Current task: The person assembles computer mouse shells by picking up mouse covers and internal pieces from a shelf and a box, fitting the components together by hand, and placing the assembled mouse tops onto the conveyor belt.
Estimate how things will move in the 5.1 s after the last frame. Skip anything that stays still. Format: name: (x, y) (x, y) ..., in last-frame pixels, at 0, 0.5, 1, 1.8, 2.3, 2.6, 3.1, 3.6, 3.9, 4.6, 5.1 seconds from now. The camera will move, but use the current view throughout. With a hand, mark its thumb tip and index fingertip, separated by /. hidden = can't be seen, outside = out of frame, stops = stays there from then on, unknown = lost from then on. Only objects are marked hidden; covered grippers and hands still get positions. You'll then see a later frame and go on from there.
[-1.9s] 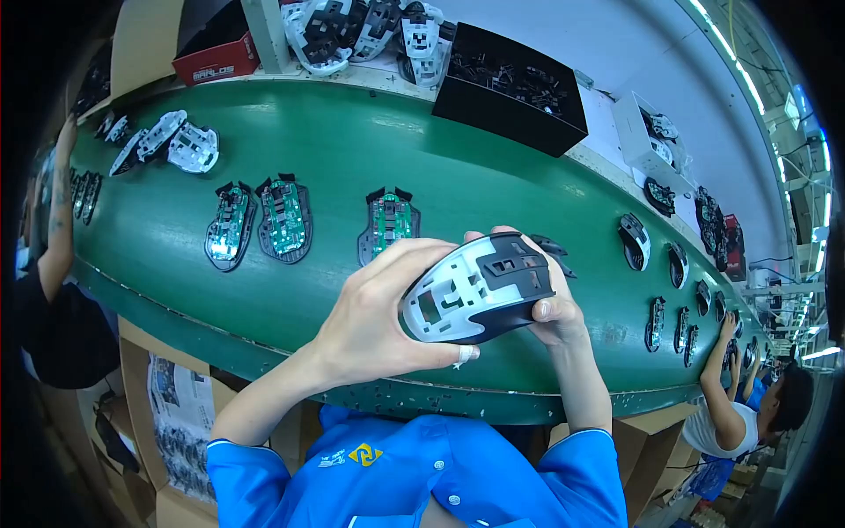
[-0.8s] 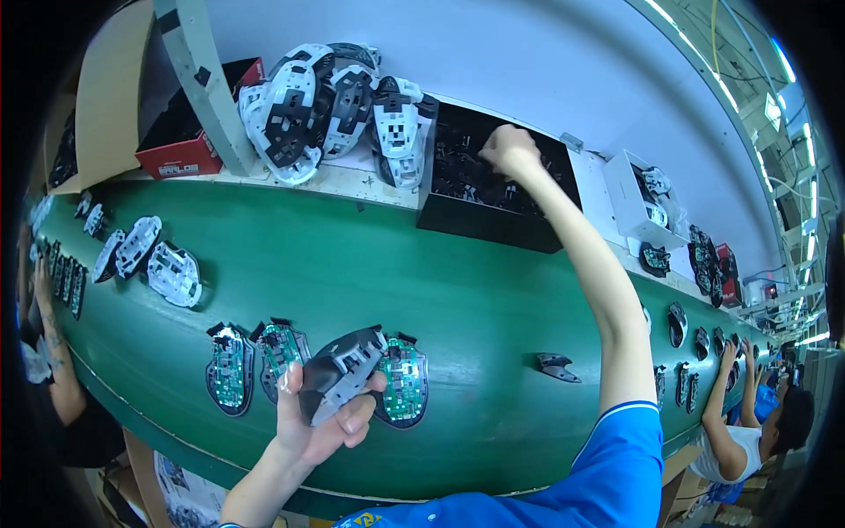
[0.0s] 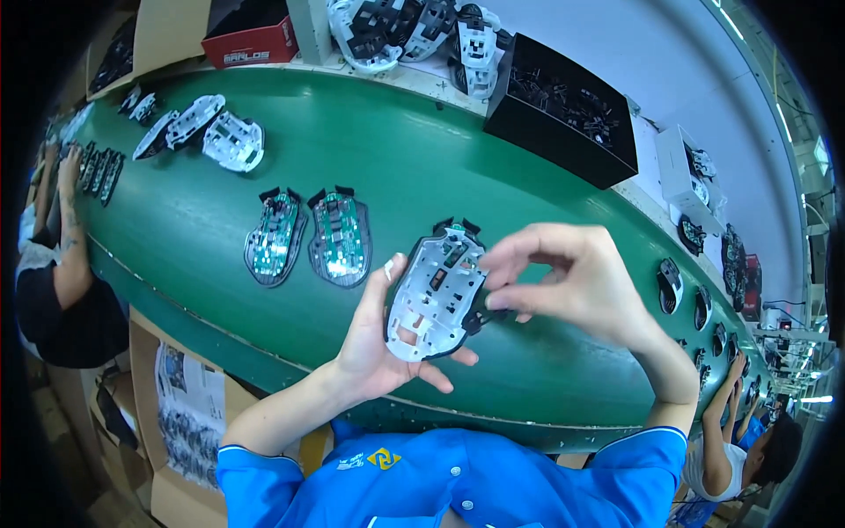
white and black mouse shell: (433, 296) (455, 374) (464, 377) (474, 350) (490, 351) (491, 359) (535, 335) (640, 254) (645, 269) stops
white and black mouse shell: (370, 26) (370, 26) (370, 26) (370, 26) (370, 26) (370, 26) (370, 26) (359, 15) outside (452, 200) (485, 319)
curved black side panel: (607, 306) (607, 306) (607, 306) (607, 306) (607, 306) (607, 306) (607, 306) (607, 306) (607, 306) (555, 373) (491, 397)
small black plastic button piece: (478, 314) (452, 385) (455, 387) (476, 337) (490, 339) (491, 346) hidden hidden hidden hidden hidden
left hand: (382, 256)/(464, 279) (450, 336)/(480, 373) (451, 364)/(482, 323) (458, 342)/(469, 307) (464, 370)/(474, 299) (451, 377)/(461, 309) (453, 403)/(452, 272) (358, 7)/outside outside (403, 152)/(441, 167) (450, 352)/(476, 298)
right hand: (499, 299)/(485, 262) (497, 409)/(474, 394) (509, 398)/(480, 374) (487, 360)/(496, 282) (483, 355)/(543, 277) (484, 370)/(544, 302) (537, 342)/(557, 253) (637, 285)/(648, 245) (613, 336)/(622, 302) (592, 368)/(581, 344) (547, 399)/(542, 376)

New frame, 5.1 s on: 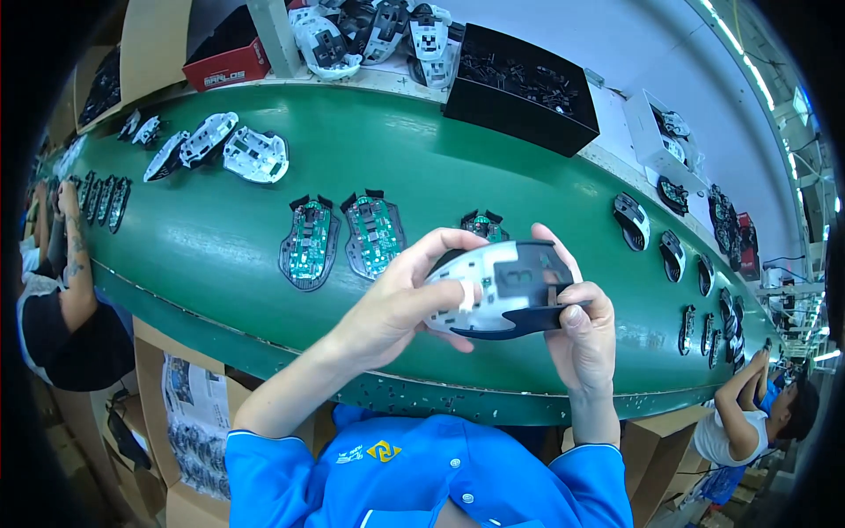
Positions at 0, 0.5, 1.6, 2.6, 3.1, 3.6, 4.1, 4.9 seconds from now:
white and black mouse shell: (496, 288) (493, 282) (518, 309) (489, 320) (470, 329) (458, 332) (434, 335) (459, 348)
curved black side panel: (518, 322) (506, 326) (529, 359) (510, 356) (501, 362) (497, 365) (476, 347) (503, 331)
left hand: (473, 287)/(487, 248) (472, 272)/(485, 237) (473, 386)/(479, 262) (467, 373)/(470, 270) (461, 380)/(471, 268) (446, 380)/(458, 282) (452, 374)/(477, 296) (459, 342)/(474, 319)
right hand: (568, 319)/(558, 300) (553, 319)/(547, 304) (531, 391)/(533, 218) (526, 357)/(514, 244) unknown

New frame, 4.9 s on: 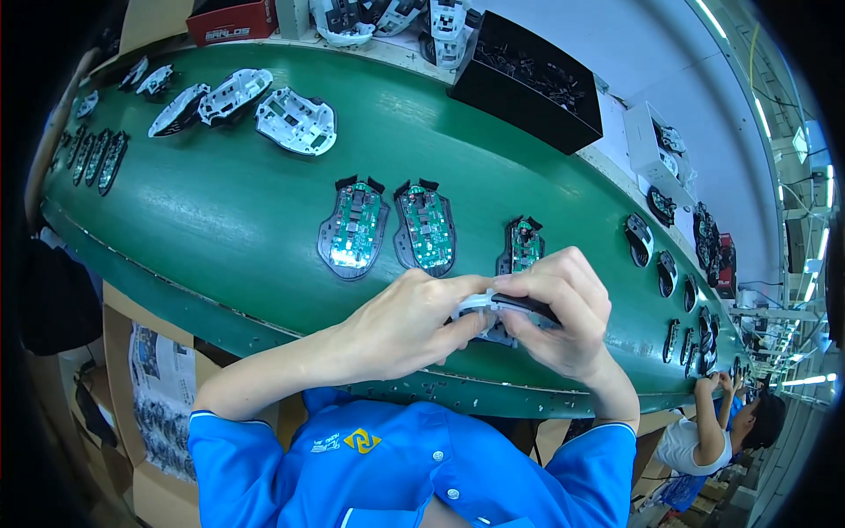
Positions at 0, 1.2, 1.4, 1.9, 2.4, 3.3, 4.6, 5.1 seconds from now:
white and black mouse shell: (502, 314) (486, 307) (513, 300) (512, 321) (497, 308) (312, 139) (386, 297) (406, 267)
curved black side panel: (524, 306) (492, 316) (530, 320) (538, 361) hidden hidden hidden hidden
small black plastic button piece: hidden hidden hidden hidden hidden (489, 80) (392, 296) (409, 251)
left hand: (482, 315)/(491, 295) (452, 324)/(479, 278) (452, 301)/(504, 249) (481, 396)/(500, 271) (484, 367)/(486, 258) (268, 128)/(343, 135) (376, 270)/(420, 260) (389, 259)/(413, 217)
right hand: (498, 305)/(504, 280) (492, 347)/(493, 294) (575, 285)/(519, 230) (562, 364)/(537, 242) (499, 372)/(517, 253) (484, 74)/(488, 73) (473, 315)/(459, 294) (421, 273)/(425, 171)

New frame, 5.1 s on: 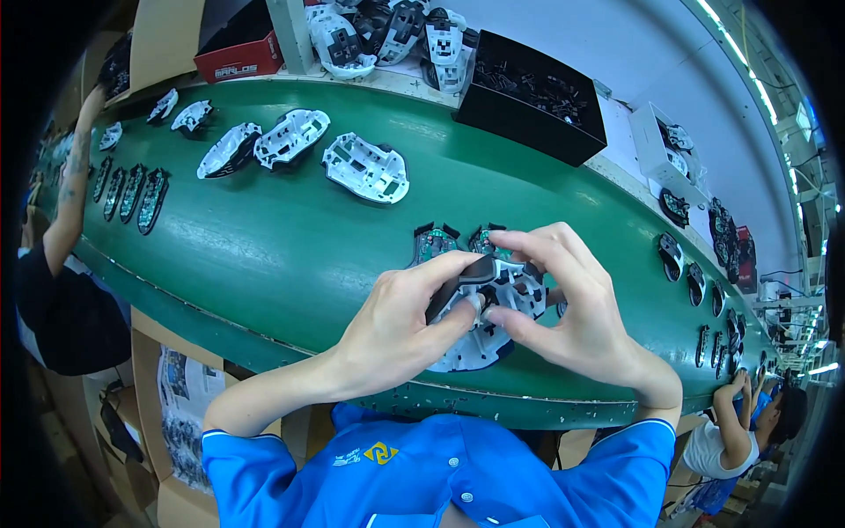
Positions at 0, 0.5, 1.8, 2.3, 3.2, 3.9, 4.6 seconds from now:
white and black mouse shell: (485, 310) (465, 284) (500, 292) (623, 254) (633, 272) stops
white and black mouse shell: (366, 169) (366, 169) (366, 169) (366, 169) (358, 173) (356, 260) (376, 337)
small black plastic button piece: (487, 298) (469, 272) hidden hidden hidden hidden hidden
small black plastic button piece: hidden hidden hidden hidden hidden (448, 206) (383, 330)
left hand: (472, 306)/(484, 268) (443, 280)/(460, 242) (448, 332)/(445, 242) (344, 194)/(302, 166) (357, 144)/(370, 154) (336, 280)/(362, 216) (352, 354)/(395, 291)
right hand: (498, 315)/(498, 238) (475, 290)/(490, 208) (500, 301)/(535, 210) (621, 290)/(621, 259) (521, 61)/(521, 66) (475, 197)/(449, 196) (436, 353)/(407, 334)

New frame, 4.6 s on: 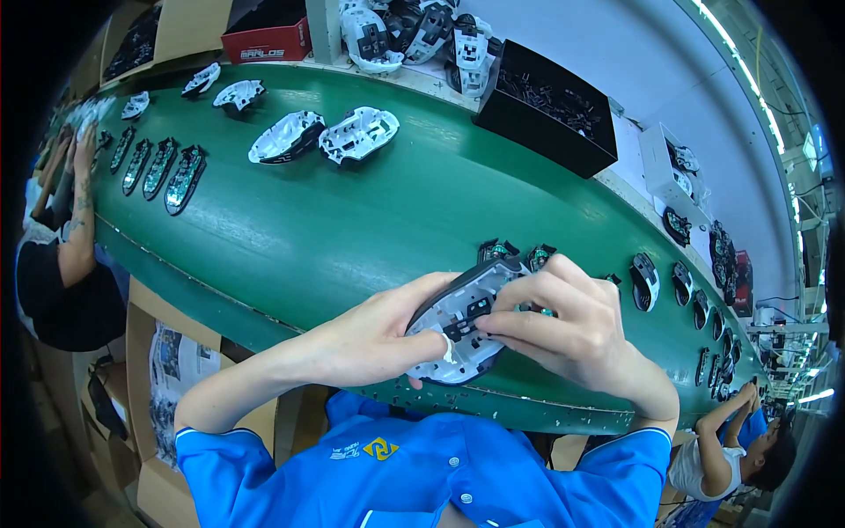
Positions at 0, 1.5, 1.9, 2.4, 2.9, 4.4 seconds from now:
white and black mouse shell: (462, 323) (466, 282) (470, 271) (472, 282) (618, 209) (601, 257)
white and black mouse shell: (358, 135) (358, 135) (358, 135) (358, 135) (358, 135) (387, 171)
small black plastic button piece: (469, 317) (464, 273) (468, 258) (466, 279) hidden hidden
left hand: (441, 338)/(472, 284) (449, 272)/(453, 243) (444, 268)/(452, 228) (432, 297)/(442, 249) (312, 144)/(295, 101) (371, 168)/(380, 160)
right hand: (512, 338)/(496, 319) (466, 293)/(488, 223) (458, 286)/(513, 207) (459, 296)/(515, 222) (631, 227)/(628, 192) (540, 114)/(537, 99)

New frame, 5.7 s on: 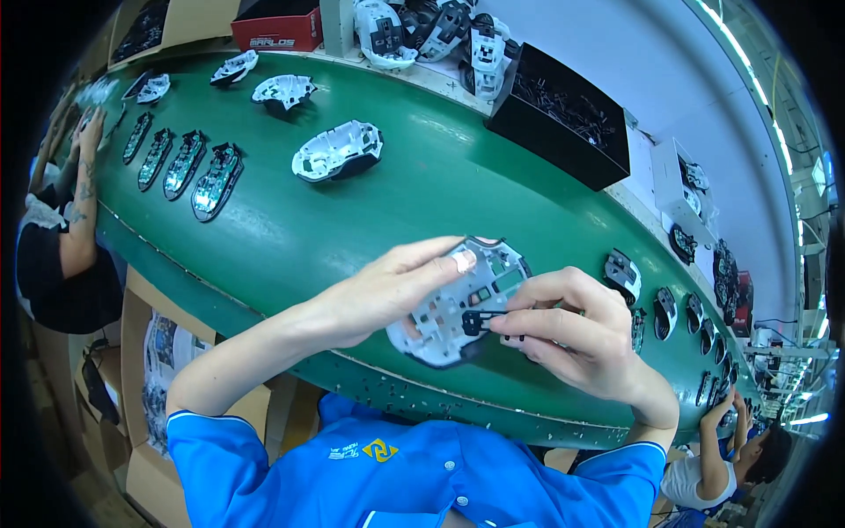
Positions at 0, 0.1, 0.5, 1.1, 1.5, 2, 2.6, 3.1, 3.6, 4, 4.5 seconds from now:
white and black mouse shell: (456, 304) (452, 335) (465, 339) (459, 305) (465, 297) (466, 267) (463, 282) (589, 211) (570, 229) stops
small black plastic button piece: (481, 322) (471, 338) (468, 333) (470, 294) (468, 289) (472, 258) (466, 271) hidden hidden hidden hidden
left hand: (466, 255)/(487, 250) (477, 296)/(498, 266) (435, 369)/(478, 304) (442, 311)/(462, 281) (446, 294)/(459, 263) (445, 263)/(456, 229) (425, 296)/(436, 241) (306, 204)/(309, 144) (298, 171)/(300, 146) (292, 161)/(311, 148) (329, 167)/(331, 150)
right hand: (515, 341)/(497, 324) (509, 349)/(502, 335) (521, 353)/(505, 335) (501, 329)/(490, 307) (469, 312)/(499, 235) (452, 289)/(530, 209) (454, 301)/(519, 226) (606, 221)/(617, 172) (621, 136)/(616, 121) (557, 117)/(553, 97) (575, 104)/(576, 104)

